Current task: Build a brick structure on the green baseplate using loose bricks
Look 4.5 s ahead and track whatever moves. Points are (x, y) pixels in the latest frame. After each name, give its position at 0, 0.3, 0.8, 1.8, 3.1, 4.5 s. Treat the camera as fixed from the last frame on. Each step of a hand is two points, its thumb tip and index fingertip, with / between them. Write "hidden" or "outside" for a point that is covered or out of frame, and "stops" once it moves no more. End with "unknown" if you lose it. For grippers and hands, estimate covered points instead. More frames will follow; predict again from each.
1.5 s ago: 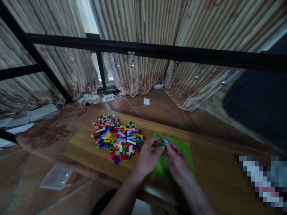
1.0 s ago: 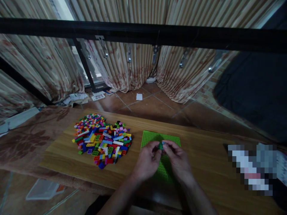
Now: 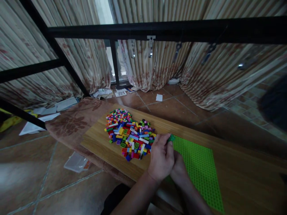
dark green brick: (171, 138) (170, 147) (177, 151) (189, 156) (185, 152) (186, 151)
light blue brick: (182, 153) (171, 153) (154, 153) stops
left hand: (171, 143)/(174, 136) (168, 150)/(173, 146) (174, 154)/(179, 150) (184, 157)/(189, 157) (182, 151)/(184, 151) (183, 149)/(184, 150)
right hand: (161, 150)/(158, 150) (188, 147)/(185, 143) (190, 160)/(189, 149) (196, 158)/(190, 152) (189, 155)/(186, 151) (191, 153)/(186, 150)

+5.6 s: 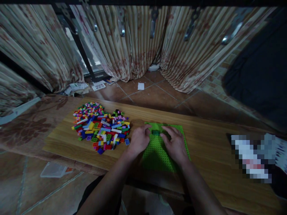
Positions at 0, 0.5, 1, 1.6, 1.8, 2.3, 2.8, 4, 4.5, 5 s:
dark green brick: (156, 133) (154, 130) (157, 146) (153, 145) (154, 144) (153, 143) (157, 139) (154, 138) (154, 139) (163, 135)
left hand: (147, 130)/(152, 127) (146, 133)/(152, 127) (147, 131)/(153, 127) (149, 138)/(154, 137) (153, 142)/(154, 137) (152, 143)/(152, 140) (148, 137)/(153, 137) (152, 137)/(153, 138) (151, 137)/(153, 139) (148, 133)/(153, 134)
right hand: (161, 134)/(160, 127) (156, 132)/(155, 130) (160, 148)/(157, 145) (157, 146)/(155, 145) (156, 146)/(154, 145) (156, 146)/(155, 145) (160, 141)/(158, 139) (156, 140)/(153, 139) (156, 140)/(153, 139) (164, 136)/(163, 135)

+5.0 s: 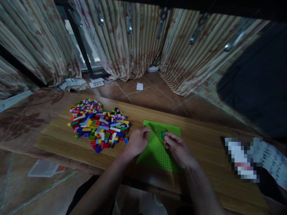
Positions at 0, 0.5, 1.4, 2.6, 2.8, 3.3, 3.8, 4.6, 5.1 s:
dark green brick: (163, 136) (160, 135) (149, 135) stops
right hand: (164, 136)/(162, 135) (162, 136)/(161, 134) (150, 139)/(150, 133) (151, 141)/(149, 135) (150, 141)/(148, 134) (149, 141)/(149, 134) (151, 138)/(149, 133) (151, 140)/(148, 135) (150, 140)/(149, 136)

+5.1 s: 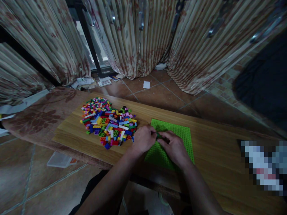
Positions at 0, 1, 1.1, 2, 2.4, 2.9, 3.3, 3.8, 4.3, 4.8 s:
yellow brick: (134, 121) (134, 121) (134, 121) (134, 121) (134, 121) (134, 121) (134, 121) (134, 121) (135, 123) (166, 126)
left hand: (154, 134)/(157, 134) (154, 133)/(157, 134) (154, 133)/(157, 134) (154, 134)/(155, 135) (153, 134)/(156, 135) (153, 135)/(155, 133) (153, 130)/(158, 131) (156, 132)/(157, 140) (155, 141)/(157, 145) (159, 138)/(162, 142)
right hand: (159, 139)/(157, 135) (164, 136)/(160, 132) (161, 137)/(160, 132) (157, 140)/(157, 136) (158, 140)/(156, 134) (158, 139)/(156, 135) (170, 133)/(168, 130) (141, 125)/(137, 119) (135, 125)/(132, 123) (165, 129)/(166, 125)

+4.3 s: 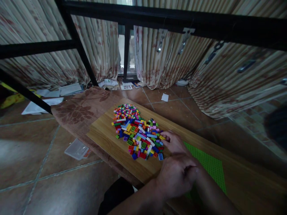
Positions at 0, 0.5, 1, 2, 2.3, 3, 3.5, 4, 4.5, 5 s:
yellow brick: (162, 138) (200, 152) (207, 166) (193, 160) (192, 160) (189, 159) (190, 158) (190, 183) (188, 178) (204, 169)
left hand: (195, 169)/(198, 174) (196, 166)/(198, 170) (184, 153)/(186, 153) (183, 153)/(186, 153) (183, 153)/(186, 153) (186, 155)/(185, 153) (185, 155)/(184, 152) (182, 147)/(185, 150) (182, 149)/(185, 150) (183, 150)/(184, 151)
right hand: (162, 140)/(158, 137) (199, 156)/(198, 150) (207, 169)/(202, 162) (195, 163)/(190, 156) (194, 162)/(188, 160) (191, 160)/(188, 160) (190, 160)/(188, 159) (223, 157)/(220, 155) (191, 186)/(189, 176) (203, 170)/(197, 165)

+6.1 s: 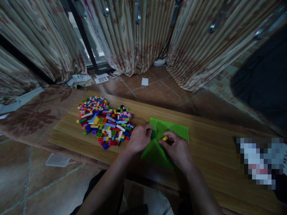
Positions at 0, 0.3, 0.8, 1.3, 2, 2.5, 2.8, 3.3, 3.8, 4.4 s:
yellow brick: (165, 139) (160, 140) (157, 140) (153, 143) stops
left hand: (150, 131)/(155, 132) (150, 131)/(155, 132) (150, 131)/(154, 132) (149, 135)/(151, 134) (150, 138)/(152, 136) (150, 139)/(152, 134) (150, 138)/(152, 133) (150, 138)/(152, 133) (151, 138)/(151, 135) (150, 133)/(153, 135)
right hand: (160, 140)/(162, 137) (157, 142)/(156, 138) (158, 144)/(157, 137) (155, 147)/(153, 140) (154, 145)/(155, 144) (155, 143)/(153, 144) (155, 142)/(153, 144) (155, 141)/(153, 143) (155, 141)/(153, 143) (161, 138)/(158, 140)

